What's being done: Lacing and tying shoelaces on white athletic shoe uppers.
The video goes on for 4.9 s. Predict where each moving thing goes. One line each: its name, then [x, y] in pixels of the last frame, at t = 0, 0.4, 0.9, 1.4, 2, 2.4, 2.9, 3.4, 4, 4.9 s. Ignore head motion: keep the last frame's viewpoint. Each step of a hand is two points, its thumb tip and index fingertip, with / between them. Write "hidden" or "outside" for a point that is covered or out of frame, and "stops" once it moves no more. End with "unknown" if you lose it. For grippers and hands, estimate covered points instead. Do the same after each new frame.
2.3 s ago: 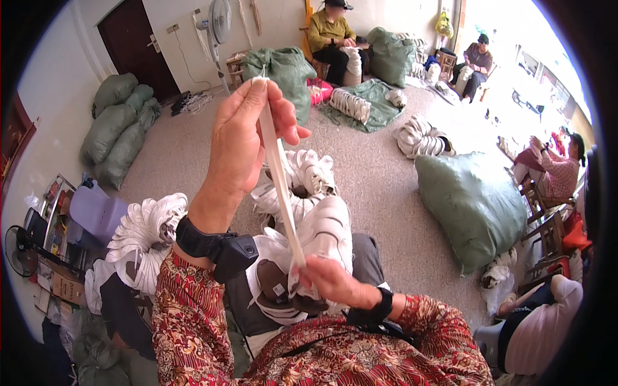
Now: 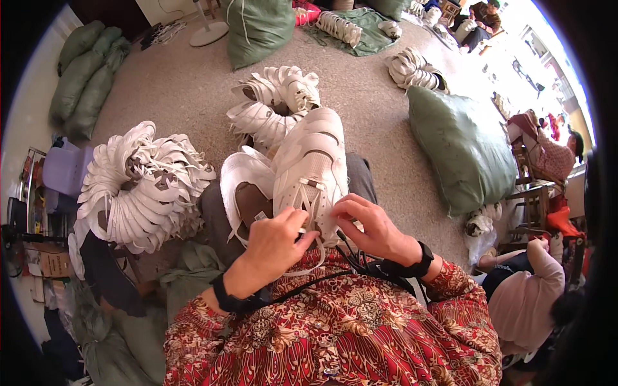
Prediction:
stack of white shoe uppers: [311, 172] [310, 170] [310, 170] [311, 169] [315, 171] [317, 172] [315, 170] [317, 170] [316, 163] [323, 142]
white shoelace: [311, 210] [315, 210] [304, 199] [310, 196] [360, 199] [380, 200] [363, 207] [314, 190] [315, 185] [314, 160]
left hand: [307, 228]/[304, 216] [312, 227]/[310, 223] [285, 203]/[283, 198] [294, 200]/[291, 196] [285, 189]/[279, 189] [282, 191]/[278, 190] [295, 211]/[290, 202] [325, 221]/[320, 196] [317, 207]/[323, 196] [320, 174]/[326, 169]
right hand: [341, 224]/[336, 217] [334, 222]/[331, 215] [321, 218]/[321, 209] [325, 206]/[326, 203] [436, 203]/[434, 220] [506, 207]/[501, 217] [468, 178]/[461, 171] [339, 202]/[339, 202] [338, 198]/[343, 192] [324, 170]/[331, 170]

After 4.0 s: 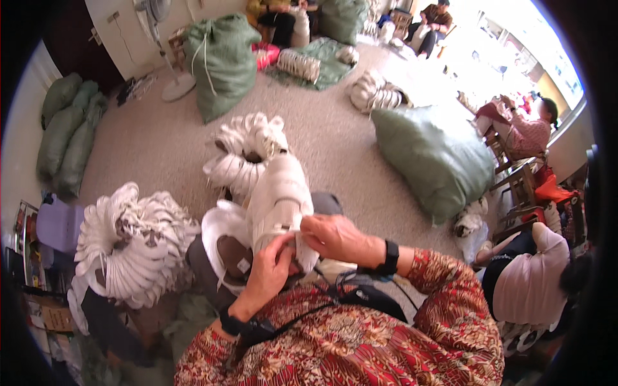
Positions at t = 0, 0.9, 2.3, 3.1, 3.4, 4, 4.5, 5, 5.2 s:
stack of white shoe uppers: [281, 210] [286, 188] [291, 207] [291, 206] [288, 203] [291, 202] [285, 209] [285, 214] [288, 214]
white shoelace: [285, 230] [281, 206] [293, 232] [304, 238] [309, 247] [295, 238] [272, 257] [266, 278] [279, 255]
left hand: [291, 249]/[295, 237] [288, 218]/[294, 212] [280, 243]/[280, 232] [290, 249]/[292, 235] [297, 246]/[302, 238] [284, 248]/[284, 245] [243, 274]/[243, 272] [200, 327]/[200, 328] [239, 300]/[237, 290]
right hand: [307, 237]/[311, 231] [292, 213]/[300, 211] [309, 249]/[310, 241] [323, 251]/[320, 247] [318, 239]/[312, 255] [302, 253]/[312, 245] [302, 246]/[308, 241] [311, 245]/[314, 230] [314, 247]/[315, 234]

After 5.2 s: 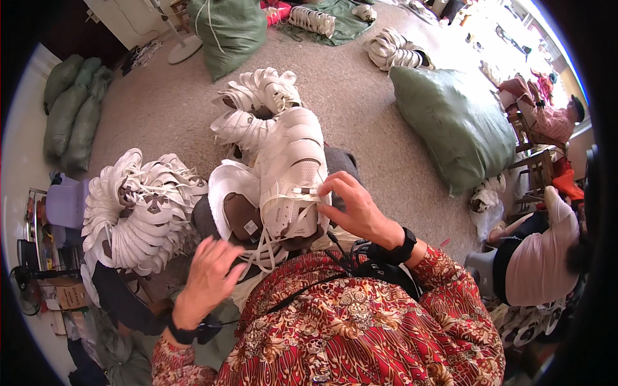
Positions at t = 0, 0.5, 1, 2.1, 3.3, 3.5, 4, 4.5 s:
white shoelace: [285, 217] [305, 200] [288, 196] [345, 168] [318, 182] stops
left hand: [241, 267]/[239, 256] [292, 203]/[293, 196] [264, 207]/[266, 196] [267, 208]/[273, 199] [284, 192]/[283, 188] [281, 201]/[283, 191] [283, 213]/[276, 181] [273, 206]/[271, 177]
right hand: [324, 208]/[325, 194] [320, 205]/[318, 193] [310, 194]/[311, 186] [437, 133]/[427, 123] [324, 211]/[317, 203] [317, 213]/[307, 202] [309, 212]/[298, 196] [306, 211]/[297, 196]

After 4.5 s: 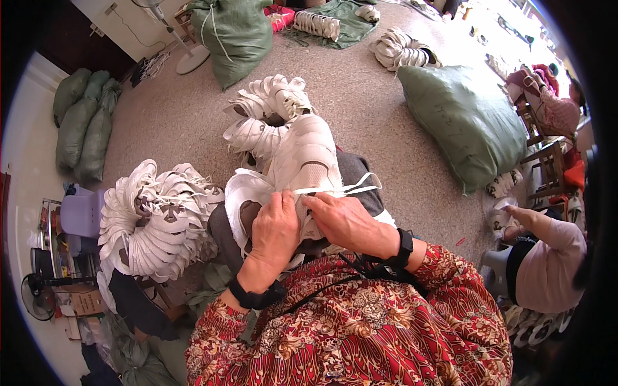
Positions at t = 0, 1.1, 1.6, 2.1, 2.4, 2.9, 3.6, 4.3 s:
white shoelace: [330, 191] [350, 207] [328, 212] [316, 205] [317, 211] [320, 214] [315, 207] [323, 221]
left hand: [287, 213]/[283, 186] [301, 210]/[297, 191] [305, 219]/[307, 208] [297, 200]/[298, 192] [305, 216]/[305, 208] [310, 222]/[311, 213] [302, 205]/[302, 198] [314, 230]/[312, 223]
right hand: [319, 218]/[310, 204] [418, 215]/[422, 217] [365, 207]/[365, 203] [337, 217]/[343, 215] [338, 219]/[342, 213] [333, 224]/[329, 223] [331, 222]/[329, 229] [336, 224]/[334, 231]

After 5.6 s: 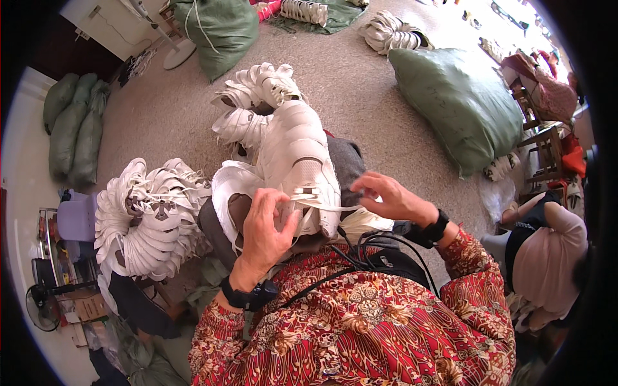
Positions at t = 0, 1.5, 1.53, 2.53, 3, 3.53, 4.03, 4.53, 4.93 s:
stack of white shoe uppers: [300, 169] [289, 143] [285, 137] [290, 160] [293, 165] [294, 169] stops
white shoelace: [319, 205] [277, 162] [273, 151] [302, 200] [293, 201] [300, 213] [310, 195] [264, 219] [327, 198]
left hand: [293, 215]/[287, 198] [270, 172]/[267, 163] [267, 160]/[264, 151] [293, 224]/[291, 218] [261, 220]/[267, 207] [291, 216]/[290, 209] [308, 212]/[311, 207] [202, 227]/[198, 218] [295, 222]/[281, 199]
right hand: [363, 205]/[358, 203] [303, 194]/[302, 166] [301, 181]/[299, 154] [321, 188]/[320, 183] [326, 189]/[327, 188] [321, 244]/[318, 240] [321, 233]/[320, 227] [332, 232]/[328, 230] [383, 196]/[370, 207]

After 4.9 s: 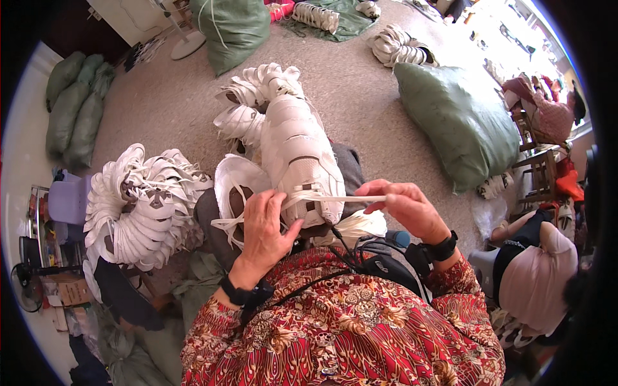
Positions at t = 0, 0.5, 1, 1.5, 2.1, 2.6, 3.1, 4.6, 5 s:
stack of white shoe uppers: [302, 167] [304, 152] [302, 159] [300, 163] [300, 163] [303, 152] [300, 154] [297, 154] [296, 171]
white shoelace: [330, 199] [370, 169] [326, 194] [292, 198] [294, 199] [287, 196] [286, 195] [285, 160] [277, 163]
left hand: [294, 221]/[283, 196] [288, 193]/[279, 167] [291, 205]/[281, 180] [323, 224]/[318, 201] [326, 227]/[320, 197] [313, 203]/[320, 193] [316, 200]/[316, 198] [282, 188]/[280, 181] [274, 195]/[272, 204]
right hand: [385, 201]/[371, 211] [495, 161]/[491, 170] [385, 181]/[377, 179] [334, 204]/[335, 203] [335, 201]/[340, 199] [332, 198]/[338, 192] [323, 207]/[330, 183] [307, 149]/[309, 105] [306, 139]/[311, 102]

